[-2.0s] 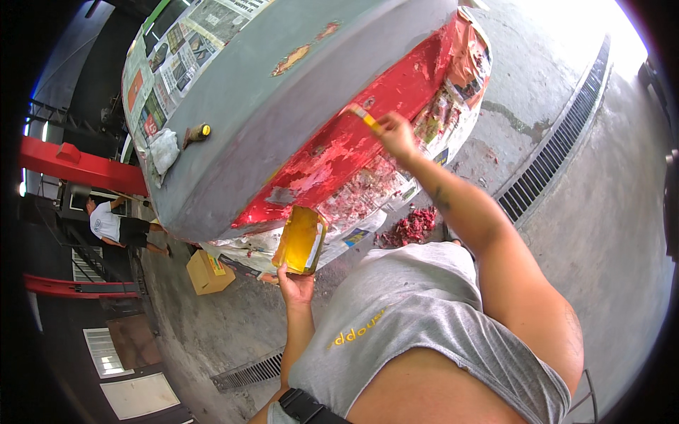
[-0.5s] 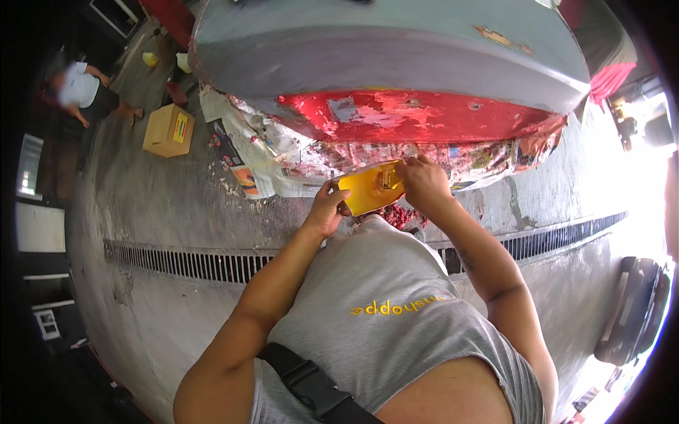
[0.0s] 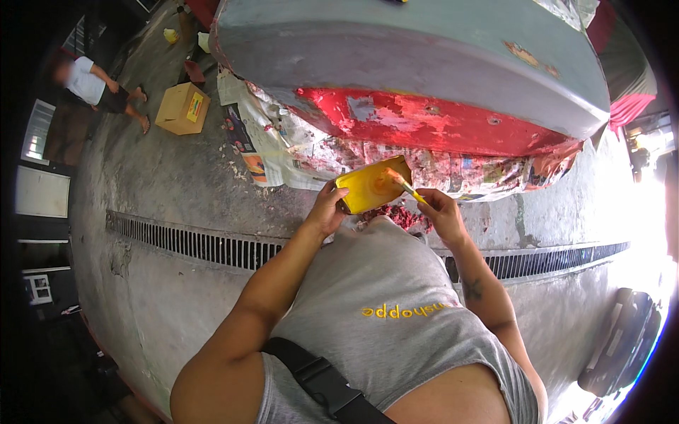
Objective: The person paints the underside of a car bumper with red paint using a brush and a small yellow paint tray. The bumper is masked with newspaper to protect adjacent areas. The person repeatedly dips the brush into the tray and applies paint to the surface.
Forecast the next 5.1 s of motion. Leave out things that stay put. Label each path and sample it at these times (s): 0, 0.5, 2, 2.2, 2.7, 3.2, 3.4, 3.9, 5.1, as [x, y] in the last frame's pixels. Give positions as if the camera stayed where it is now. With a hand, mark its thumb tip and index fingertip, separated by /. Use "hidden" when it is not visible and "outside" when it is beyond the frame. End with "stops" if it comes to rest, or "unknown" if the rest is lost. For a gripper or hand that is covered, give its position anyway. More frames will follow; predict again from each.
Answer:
yellow plastic paint tray: [372, 184] [311, 187] [247, 187] [248, 185] [248, 184] [251, 181] [252, 180] hidden [250, 178]
yellow-handled paintbrush: [407, 187] [376, 147] [358, 157] [346, 150] [339, 147] [345, 151] [333, 146] [339, 146] [377, 159]
left hand: [345, 189]/[350, 176] [284, 199]/[294, 184] [220, 198]/[232, 185] stops
right hand: [419, 205]/[417, 195] [380, 166]/[382, 156] [360, 161]/[365, 158] [350, 161]/[355, 154] [343, 163]/[347, 156] [340, 162]/[344, 156] [338, 163]/[342, 156] [344, 160]/[347, 153] [378, 173]/[381, 166]

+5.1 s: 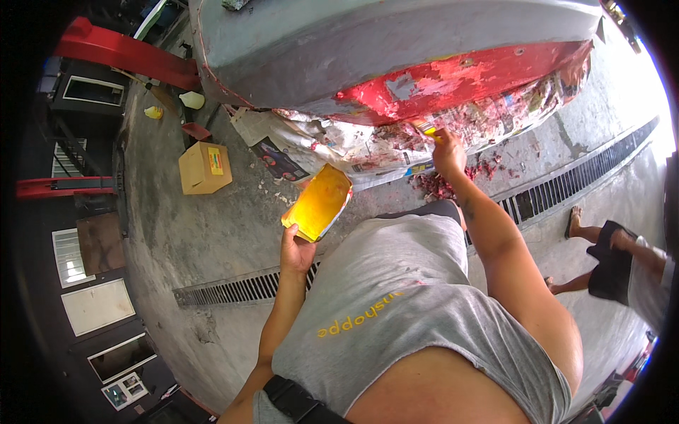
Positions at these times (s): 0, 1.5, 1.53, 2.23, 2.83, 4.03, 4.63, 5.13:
yellow plastic paint tray: [318, 202] [402, 160] [404, 159] [361, 196] [365, 187] [338, 217] [340, 212] [350, 201]
yellow-handled paintbrush: [429, 130] [448, 151] [450, 146] [446, 127] [434, 135] [389, 138] [400, 141] [469, 124]
left hand: [296, 225]/[301, 206] [380, 173]/[379, 159] [381, 173]/[381, 159] [343, 218]/[342, 202] [344, 210]/[346, 192] [325, 242]/[323, 225] [327, 237]/[326, 220] [335, 225]/[335, 208]
right hand: [436, 143]/[435, 135] [460, 161]/[459, 158] [462, 159]/[461, 156] [448, 134]/[450, 132] [435, 144]/[440, 140] [389, 149]/[392, 149] [403, 151]/[407, 147] [470, 134]/[473, 133]

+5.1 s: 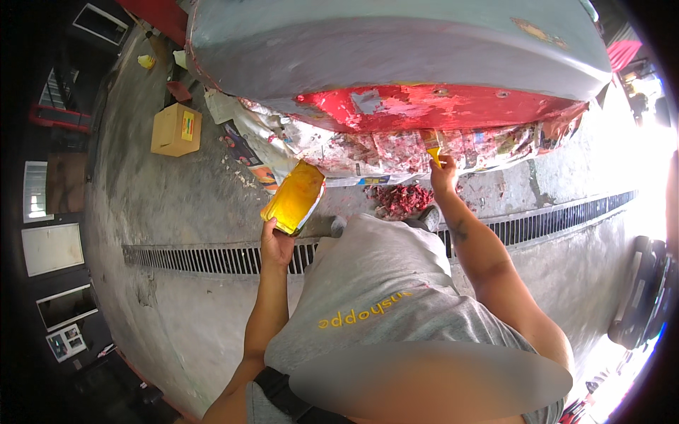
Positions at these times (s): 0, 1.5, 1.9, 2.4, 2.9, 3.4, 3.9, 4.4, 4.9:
yellow plastic paint tray: [294, 198] [416, 177] [455, 184] [457, 175] [434, 186] [432, 194] [431, 188] [426, 190] [424, 192]
yellow-handled paintbrush: [433, 151] [498, 156] [481, 176] [496, 168] [471, 138] [506, 137] [493, 138] [487, 141] [507, 138]
left hand: [274, 218]/[279, 201] [398, 194]/[391, 176] [441, 192]/[431, 174] [441, 191]/[436, 173] [424, 211]/[415, 192] [427, 220]/[416, 199] [425, 215]/[413, 193] [419, 217]/[408, 196] [416, 218]/[406, 197]
right hand: [430, 160]/[435, 160] [507, 167]/[507, 157] [496, 180]/[490, 174] [503, 181]/[497, 175] [474, 147]/[475, 144] [505, 147]/[507, 143] [494, 146]/[495, 143] [490, 150]/[490, 144] [506, 147]/[508, 141]

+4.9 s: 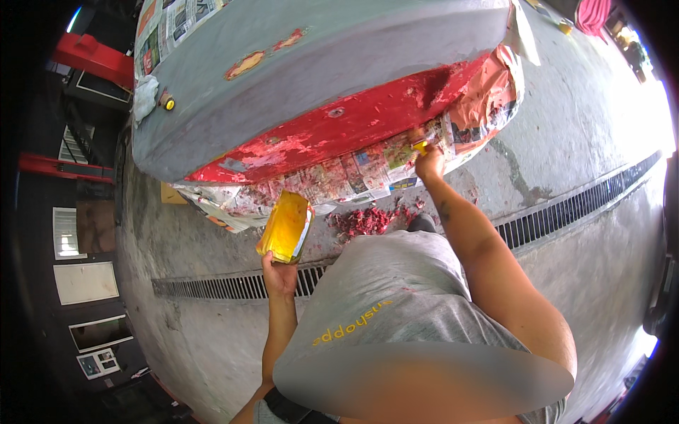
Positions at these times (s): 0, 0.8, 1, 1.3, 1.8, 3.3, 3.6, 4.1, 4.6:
yellow plastic paint tray: [286, 227] [305, 209] [327, 197] [366, 183] [382, 173] [345, 175] [342, 174] [341, 176] [328, 187]
yellow-handled paintbrush: [420, 144] [469, 131] [448, 147] [394, 172] [418, 173] [486, 95] [458, 98] [471, 90] [436, 140]
left hand: [270, 251]/[274, 233] [284, 231]/[289, 213] [304, 218]/[310, 200] [337, 197]/[343, 178] [354, 182]/[364, 164] [319, 195]/[326, 178] [315, 194]/[323, 177] [313, 196]/[321, 179] [301, 209]/[307, 191]
right hand: [420, 154]/[424, 147] [472, 139]/[478, 134] [459, 161]/[462, 149] [418, 175]/[418, 169] [430, 189]/[432, 179] [493, 111]/[498, 107] [461, 115]/[469, 110] [477, 105]/[482, 101] [440, 149]/[441, 143]

